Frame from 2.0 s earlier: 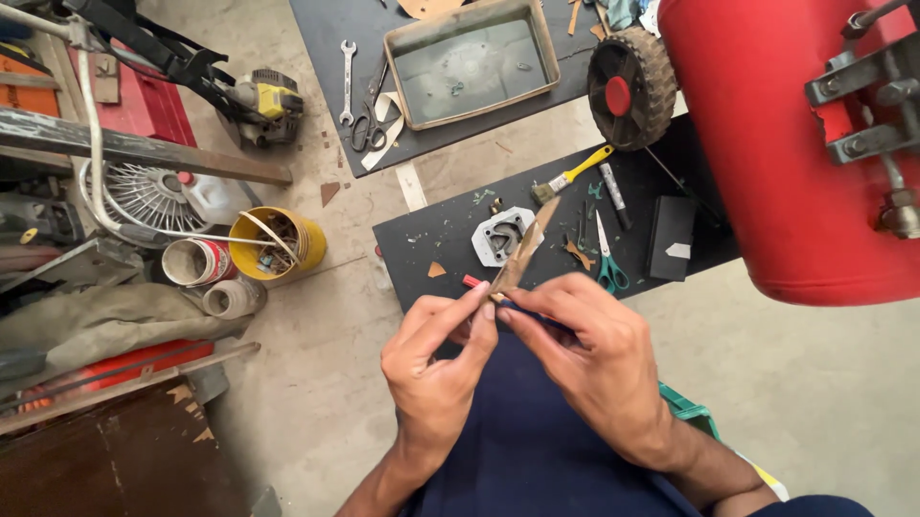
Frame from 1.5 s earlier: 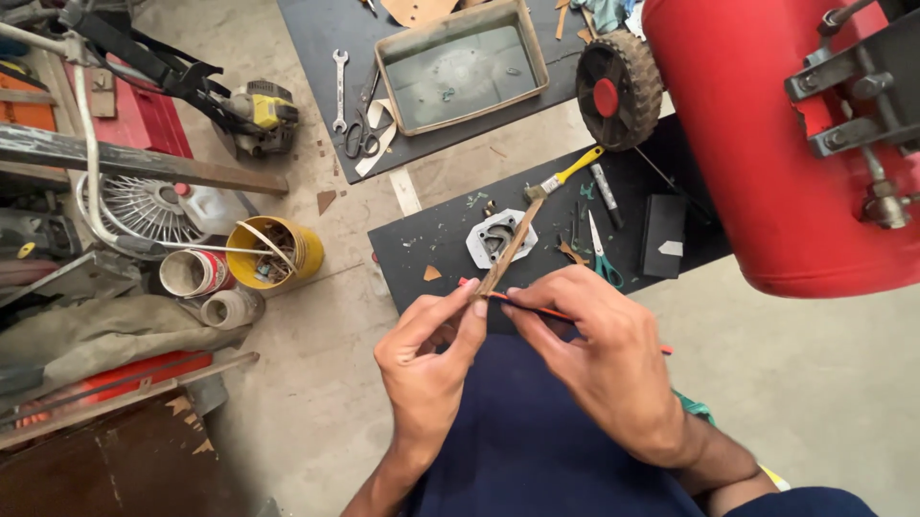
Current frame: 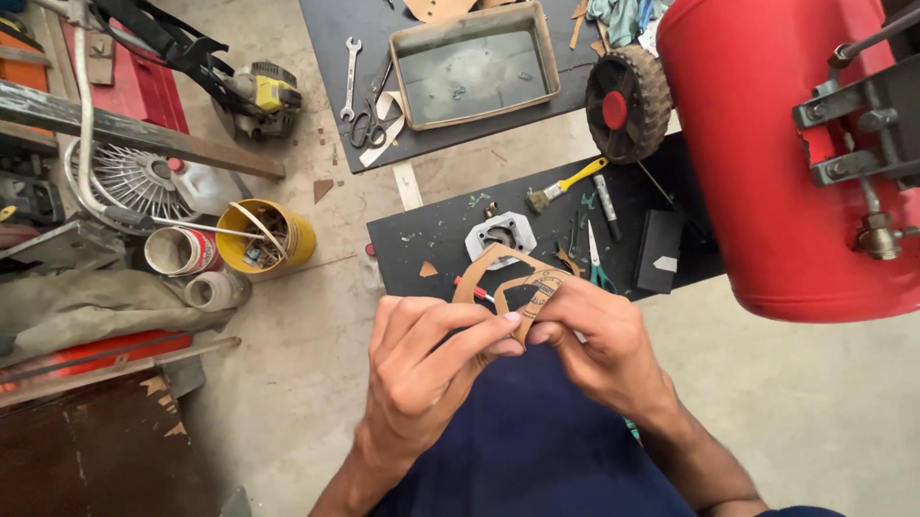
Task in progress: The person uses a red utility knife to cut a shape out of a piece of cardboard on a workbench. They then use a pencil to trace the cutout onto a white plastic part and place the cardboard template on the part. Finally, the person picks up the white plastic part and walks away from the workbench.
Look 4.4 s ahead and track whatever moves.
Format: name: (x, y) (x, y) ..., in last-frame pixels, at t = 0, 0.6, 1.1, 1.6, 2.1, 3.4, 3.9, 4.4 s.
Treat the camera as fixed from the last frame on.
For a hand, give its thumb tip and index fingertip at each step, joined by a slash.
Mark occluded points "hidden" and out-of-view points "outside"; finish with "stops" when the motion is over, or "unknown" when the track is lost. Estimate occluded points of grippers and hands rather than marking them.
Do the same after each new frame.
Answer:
brown cardboard gasket template: (506, 284) (515, 301) (501, 296) (498, 286) (495, 290) (545, 300) (558, 333) (567, 358)
red and blue pencil: hidden hidden (540, 300) (541, 298) (532, 298) (500, 314) (520, 317) (522, 305)
left hand: (516, 335)/(514, 319) (518, 327)/(503, 299) (484, 310)/(490, 295) (486, 306)/(487, 292) (484, 307)/(483, 290) (491, 313)/(501, 288) (506, 329)/(519, 313) (501, 330)/(517, 316)
right hand: (539, 315)/(534, 335) (532, 306)/(522, 314) (523, 299)/(524, 298) (525, 305)/(530, 294) (520, 307)/(527, 291) (524, 298)/(504, 295) (532, 307)/(510, 300) (542, 286)/(510, 293)

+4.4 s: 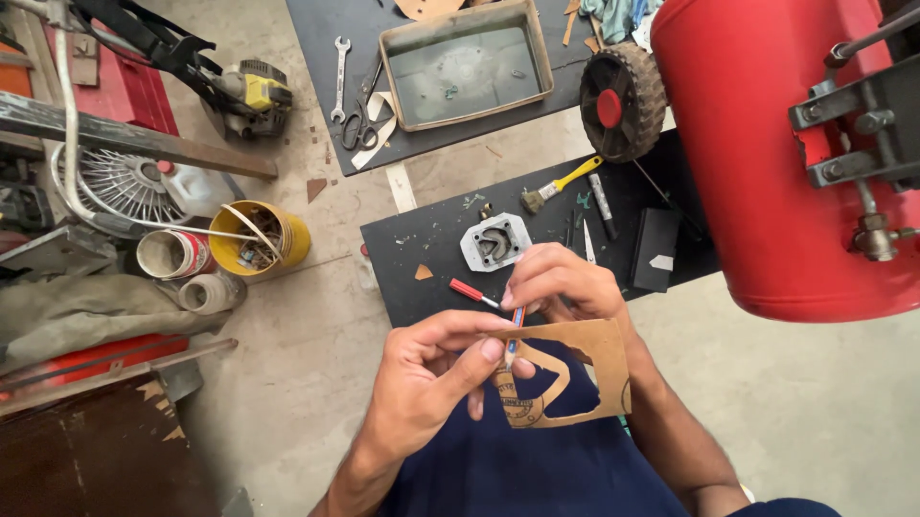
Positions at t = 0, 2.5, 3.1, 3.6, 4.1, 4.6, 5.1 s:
brown cardboard gasket template: (563, 372) (503, 265) (497, 254) (500, 267) (515, 331) (507, 337) (498, 332)
red and blue pencil: (517, 319) (549, 264) (591, 247) (598, 257) (608, 298) (621, 348) (627, 337)
right hand: (537, 299)/(505, 305) (488, 287)/(505, 246) (527, 267)/(522, 243) (537, 274)/(537, 248) (560, 301)/(550, 311) (556, 306)/(548, 343) (555, 304)/(553, 313)

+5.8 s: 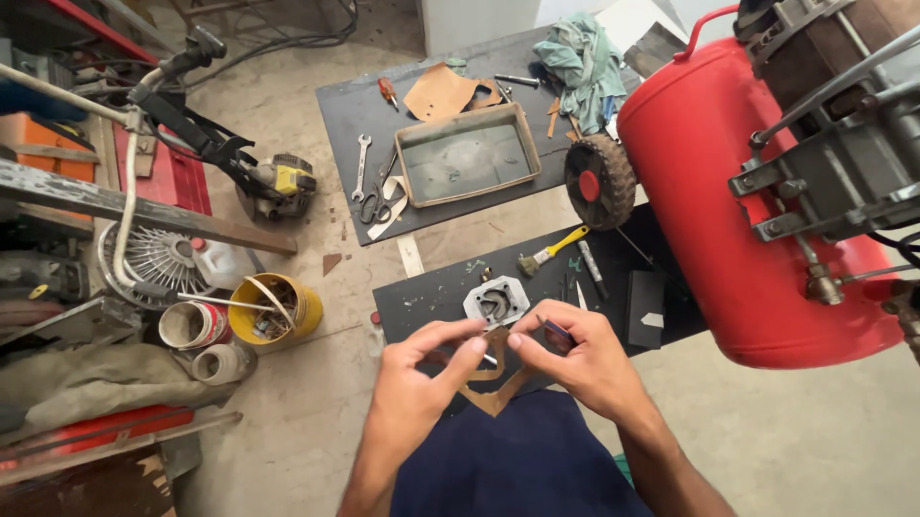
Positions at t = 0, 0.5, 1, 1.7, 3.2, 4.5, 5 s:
brown cardboard gasket template: (493, 373) (491, 354) (498, 349) (508, 343) (508, 345) hidden hidden
red and blue pencil: (556, 330) (535, 339) (527, 405) (541, 423) (544, 394) (497, 340) (500, 343)
left hand: (475, 342)/(485, 324) (461, 326)/(463, 316) (471, 334)/(472, 319) (480, 344)/(488, 326) (486, 347)/(493, 328) (471, 333)/(480, 309) (458, 325)/(464, 301)
right hand: (512, 338)/(516, 349) (548, 357)/(530, 363) (500, 386)/(490, 373) (508, 372)/(483, 379) (506, 354)/(513, 375) (505, 354)/(498, 360) (504, 360)/(496, 357)

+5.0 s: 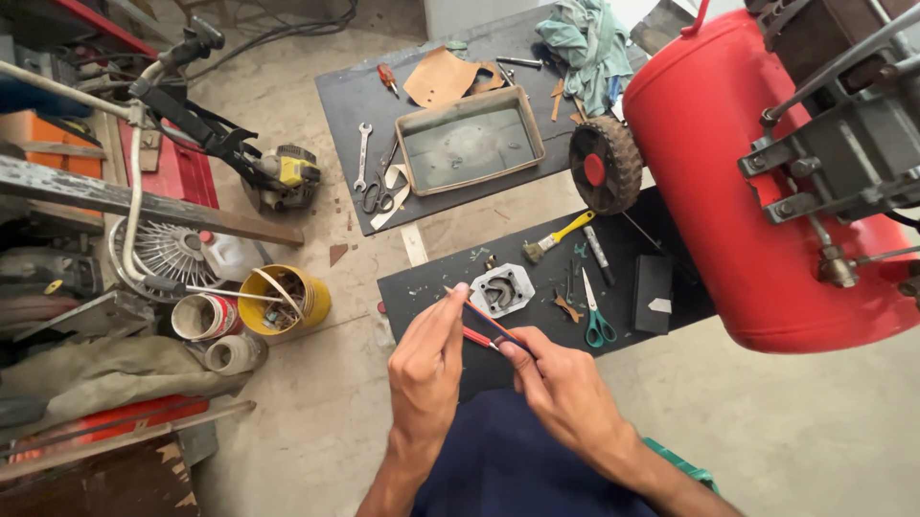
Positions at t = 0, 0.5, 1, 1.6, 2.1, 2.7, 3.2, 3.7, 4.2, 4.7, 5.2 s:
brown cardboard gasket template: hidden hidden hidden hidden (486, 293) (496, 350) (514, 377) (483, 345) (507, 358) (496, 362) (494, 346)
red and blue pencil: (503, 332) (486, 316) (481, 308) (457, 270) (455, 265) (488, 297) (518, 215) (546, 290) (555, 284) (550, 288) (515, 354)
left hand: (459, 315)/(464, 291) (454, 311)/(459, 287) (452, 307)/(459, 284) (464, 304)/(472, 282) (462, 311)/(472, 288) (483, 332)/(498, 315) (498, 356)/(506, 332) (450, 321)/(453, 317) (461, 341)/(470, 321) (476, 332)/(483, 319) (465, 328)/(471, 305)
right hand: (507, 349)/(499, 346) (510, 348)/(504, 359) (518, 337)/(510, 360) (502, 312)/(501, 359) (490, 326)/(490, 355) (479, 262)/(469, 291) (511, 193)/(508, 218) (519, 314)/(526, 325) (518, 304)/(533, 324) (511, 332)/(518, 317) (519, 366)/(523, 388)

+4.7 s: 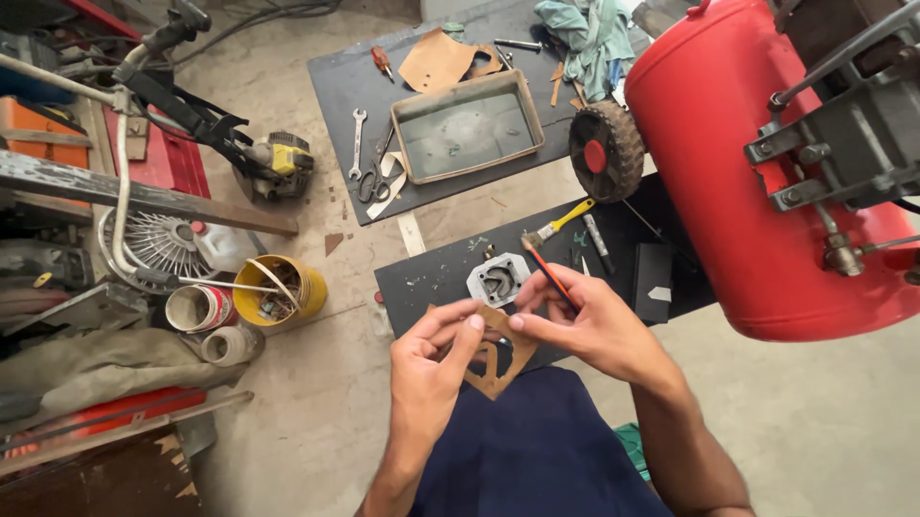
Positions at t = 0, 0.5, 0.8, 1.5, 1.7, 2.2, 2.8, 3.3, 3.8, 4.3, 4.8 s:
brown cardboard gasket template: (497, 352) (495, 336) (497, 330) (504, 322) (506, 325) (506, 314) (496, 308) (486, 314) (484, 324) (512, 352) (520, 362)
red and blue pencil: (552, 276) (516, 343) (508, 343) (510, 335) (509, 332) (508, 326) (519, 334) (503, 332) (477, 312) (481, 300) (491, 309)
left hand: (477, 321)/(484, 308) (465, 317)/(471, 294) (467, 323)/(474, 300) (476, 325)/(487, 301) (479, 330)/(490, 306) (489, 333)/(467, 291) (469, 325)/(476, 301) (468, 317)/(474, 298) (463, 319)/(470, 298) (489, 336)/(504, 318) (500, 347)/(515, 330)
right hand: (512, 321)/(519, 306) (520, 356)/(525, 378) (508, 359)/(508, 362) (515, 342)/(508, 363) (512, 339)/(508, 360) (517, 322)/(511, 348) (511, 343)/(513, 332) (507, 358)/(512, 334) (516, 352)/(523, 347) (534, 275)/(519, 292) (482, 269)/(471, 303)

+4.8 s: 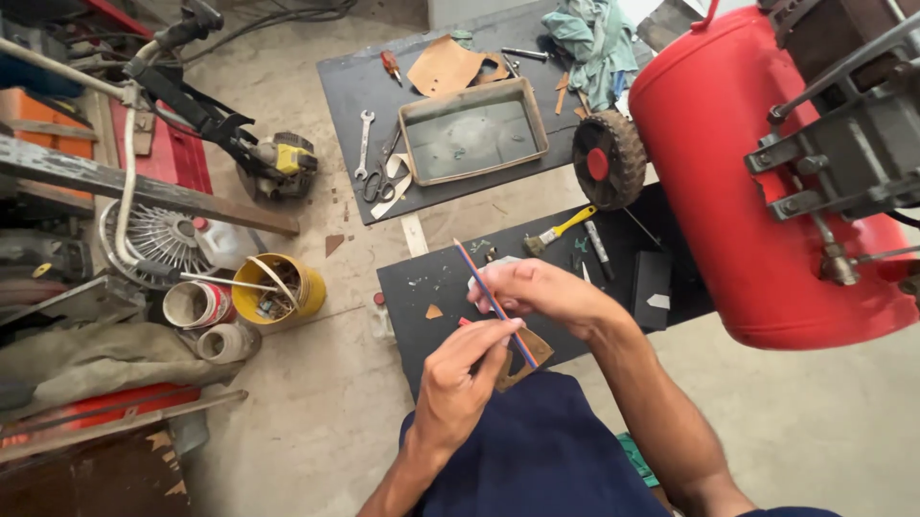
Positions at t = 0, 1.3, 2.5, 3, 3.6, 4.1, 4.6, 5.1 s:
brown cardboard gasket template: (523, 356) (510, 341) (472, 314) (485, 309) (476, 297) (488, 302) (495, 303) (477, 304)
red and blue pencil: (496, 304) (534, 273) (495, 328) (503, 325) (510, 326) (492, 303) (473, 289) (464, 290)
left hand: (504, 341)/(519, 325) (479, 329)/(484, 303) (462, 306)/(465, 286) (473, 315)/(478, 292) (460, 306)/(468, 283) (475, 310)/(479, 289) (484, 314)/(491, 294) (468, 308)/(471, 284)
right hand: (487, 265)/(476, 299) (504, 294)/(515, 305) (497, 346)/(506, 349) (503, 335)/(500, 336) (505, 336)/(502, 323) (496, 320)/(487, 319) (503, 319)/(508, 318) (499, 330)/(512, 324)

